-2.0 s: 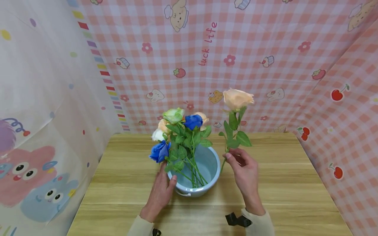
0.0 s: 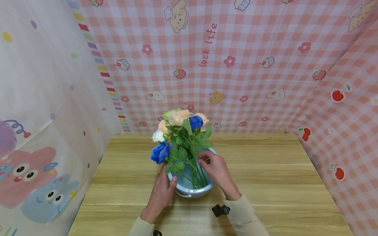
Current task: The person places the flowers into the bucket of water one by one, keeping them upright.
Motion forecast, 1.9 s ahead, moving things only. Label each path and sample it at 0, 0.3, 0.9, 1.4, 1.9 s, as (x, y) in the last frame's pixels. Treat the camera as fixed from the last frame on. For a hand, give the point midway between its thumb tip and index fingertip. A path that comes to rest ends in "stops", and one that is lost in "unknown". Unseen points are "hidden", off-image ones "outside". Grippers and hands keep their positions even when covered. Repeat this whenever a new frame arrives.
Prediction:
peach rose with leafy stem: (189, 139) (186, 140) (186, 144) (188, 151) (188, 151)
left hand: (171, 165) (171, 165) (171, 165) (168, 165) (160, 168)
right hand: (197, 157) (195, 158) (194, 162) (199, 157) (216, 157)

